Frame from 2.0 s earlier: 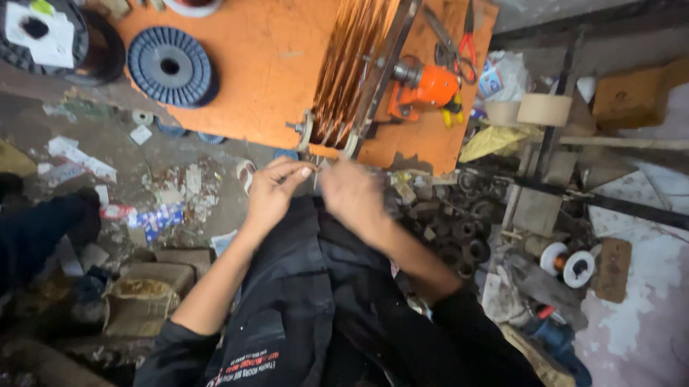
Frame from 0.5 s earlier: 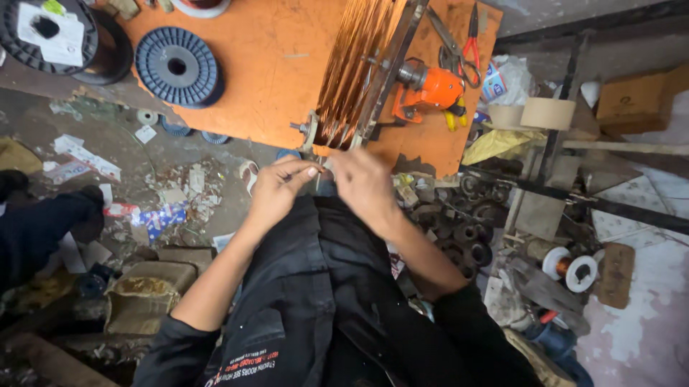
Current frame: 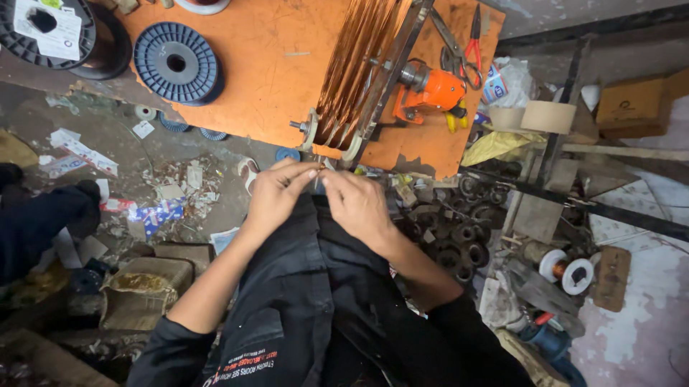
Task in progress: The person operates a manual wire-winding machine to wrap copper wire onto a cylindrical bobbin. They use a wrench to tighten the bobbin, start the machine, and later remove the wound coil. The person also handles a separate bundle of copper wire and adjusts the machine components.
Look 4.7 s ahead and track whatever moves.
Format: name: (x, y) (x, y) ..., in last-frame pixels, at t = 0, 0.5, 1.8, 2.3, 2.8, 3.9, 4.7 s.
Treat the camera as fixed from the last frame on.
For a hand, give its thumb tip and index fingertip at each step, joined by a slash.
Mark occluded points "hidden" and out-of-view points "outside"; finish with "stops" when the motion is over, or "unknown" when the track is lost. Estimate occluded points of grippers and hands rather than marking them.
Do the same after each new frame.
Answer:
left hand: (313, 174)/(316, 166) (319, 180)/(321, 173) (287, 189)/(304, 171) outside/(378, 381) (368, 190)/(366, 171) (330, 135)/(334, 138) (360, 149)/(357, 147)
right hand: (328, 181)/(325, 174) (334, 167)/(332, 175) (302, 175)/(300, 161) (334, 180)/(323, 169) (385, 163)/(383, 163) (344, 134)/(342, 135) (363, 138)/(357, 140)

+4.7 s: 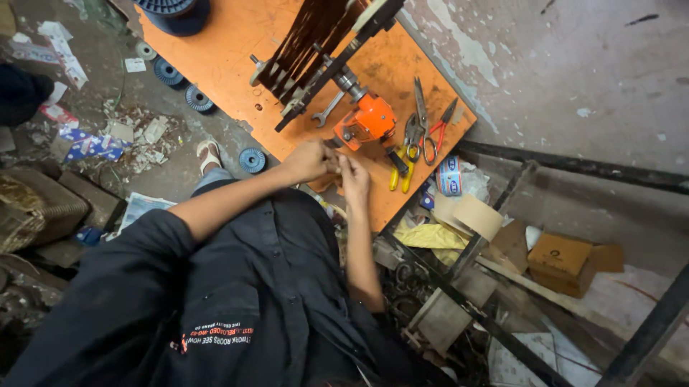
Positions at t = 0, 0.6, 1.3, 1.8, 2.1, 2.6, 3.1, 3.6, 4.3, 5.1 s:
long dark wrench: hidden hidden hidden (246, 77) (204, 87) (216, 99) (217, 104) (223, 103) (207, 91) (204, 93)
short silver wrench: (329, 108) (329, 108) (310, 130) (296, 146) (288, 155) hidden hidden hidden (277, 141) (256, 184)
wooden winder arm with bobbins: (339, 62) (339, 62) (339, 62) (339, 62) (328, 63) (299, 44) (281, 32) (269, 25) (283, 18) (291, 19)
left hand: (336, 167)/(334, 165) (257, 122)/(257, 112) (272, 106)/(273, 87) (232, 93)/(233, 93) (190, 94)/(201, 111) (202, 115)/(213, 117) (208, 116)/(218, 113) (218, 113)/(229, 110) (204, 103)/(210, 110) (200, 106)/(206, 114)
right hand: (342, 161)/(336, 161) (303, 152)/(312, 137) (323, 109)/(321, 101) (324, 110)/(319, 109) (303, 138)/(296, 133) (292, 153)/(286, 143) (285, 154)/(277, 144) (282, 154)/(276, 142) (273, 147)/(265, 143) (269, 149)/(260, 153)

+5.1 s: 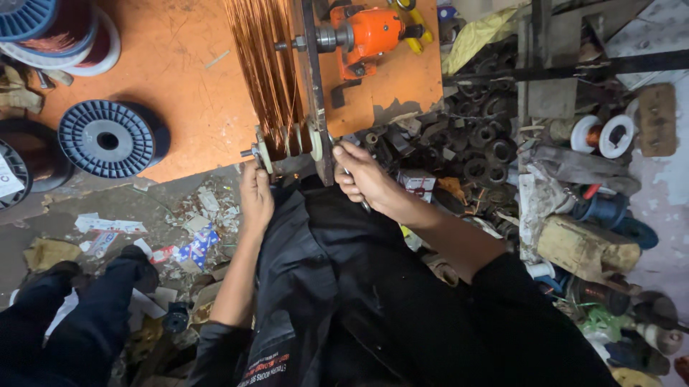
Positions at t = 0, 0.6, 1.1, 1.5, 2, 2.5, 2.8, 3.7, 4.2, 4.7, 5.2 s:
copper wire coil: (267, 70) (267, 70) (267, 70) (267, 70) (267, 70) (267, 70) (267, 70) (277, 48) (205, 75) (218, 124) (197, 162)
long dark wrench: (256, 159) (257, 163) (268, 185) (257, 134) (266, 146) (239, 88) stops
short silver wrench: (353, 183) (322, 135) hidden hidden hidden hidden hidden hidden (277, 99) stops
wooden winder arm with bobbins: (315, 75) (304, 60) (314, 71) (319, 77) (330, 60) (316, 53) (299, 67) (311, 5) outside (347, 9) (347, 9)
left hand: (262, 169)/(269, 169) (267, 182)/(271, 183) (315, 226)/(301, 218) (219, 69)/(237, 98) (256, 163)/(268, 176) (258, 142)/(256, 136) (252, 147)/(250, 143) (312, 85)/(282, 74) (127, 22)/(148, 35) (180, 96)/(189, 91) (174, 180)/(191, 185)
right hand: (337, 150)/(333, 159) (327, 145)/(326, 141) (345, 156)/(339, 160) (349, 160)/(337, 164) (319, 124)/(312, 115) (340, 120)/(334, 118) (332, 144)/(329, 120) (296, 67)/outside (278, 59)/(281, 6) (292, 85)/(322, 44) (263, 177)/(265, 170)

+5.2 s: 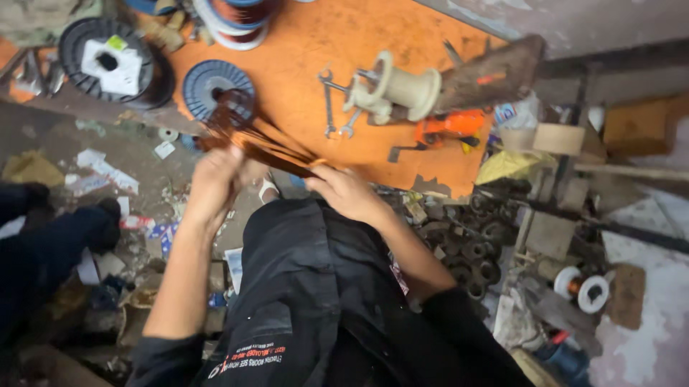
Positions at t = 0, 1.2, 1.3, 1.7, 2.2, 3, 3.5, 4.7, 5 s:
copper wire coil: (264, 145) (189, 177) (185, 173) (181, 167) (170, 172) (140, 228) (120, 248) (216, 156) (213, 159)
left hand: (241, 150)/(249, 160) (174, 214)/(178, 222) (170, 211)/(176, 221) (170, 206)/(179, 214) (168, 208)/(182, 215) (171, 252)/(190, 246) (157, 263)/(178, 256) (198, 193)/(189, 181) (195, 194)/(196, 184)
right hand: (310, 183)/(310, 178) (326, 105)/(335, 106) (328, 105)/(336, 106) (295, 134)/(301, 130) (289, 135)/(297, 126) (209, 350)/(204, 338) (206, 316)/(208, 297) (236, 173)/(234, 174) (233, 181)/(230, 181)

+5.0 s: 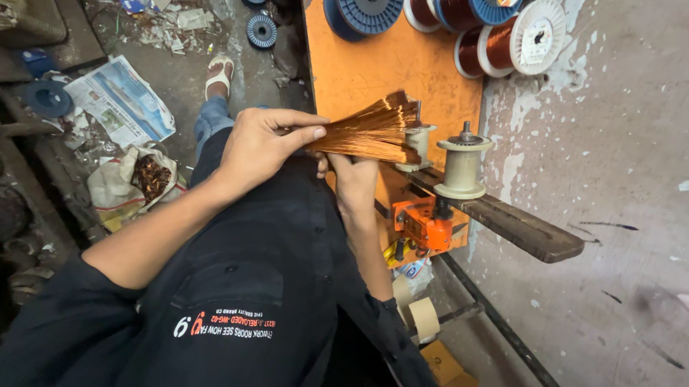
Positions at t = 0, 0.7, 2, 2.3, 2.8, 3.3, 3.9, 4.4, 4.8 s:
copper wire coil: (361, 131) (372, 121) (350, 82) (346, 71) (349, 57) (348, 52) (352, 49) (394, 80) (402, 170)
left hand: (316, 130)/(320, 120) (314, 135)/(325, 126) (323, 130)/(324, 139) (318, 130)/(314, 120) (316, 116)/(310, 105) (317, 106)/(308, 97) (312, 96)/(305, 85) (368, 132)/(359, 129) unknown
right hand: (329, 144)/(325, 140) (337, 140)/(327, 127) (341, 136)/(343, 134) (329, 142)/(336, 137) (324, 125)/(333, 120) (326, 122)/(335, 115) (324, 118)/(339, 111) (365, 137)/(364, 152) (384, 216)/(414, 209)

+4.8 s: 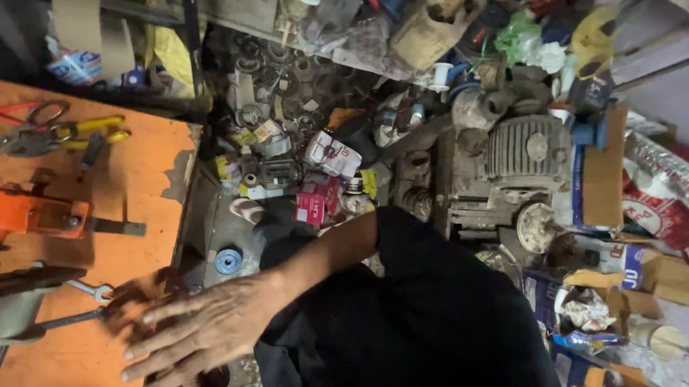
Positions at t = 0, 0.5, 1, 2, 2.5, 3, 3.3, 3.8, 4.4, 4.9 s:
copper wire coil: (155, 318) (228, 232) (273, 210) (363, 189) (504, 26) outside hidden hidden hidden hidden
wooden winder arm with bobbins: (38, 279) (38, 279) (38, 279) (38, 279) (38, 279) (38, 279) (38, 279) (38, 279) (214, 123) (220, 139)
right hand: (201, 364)/(164, 377) (238, 198)/(219, 183) (288, 150)/(286, 138) (405, 238)/(387, 226) unknown

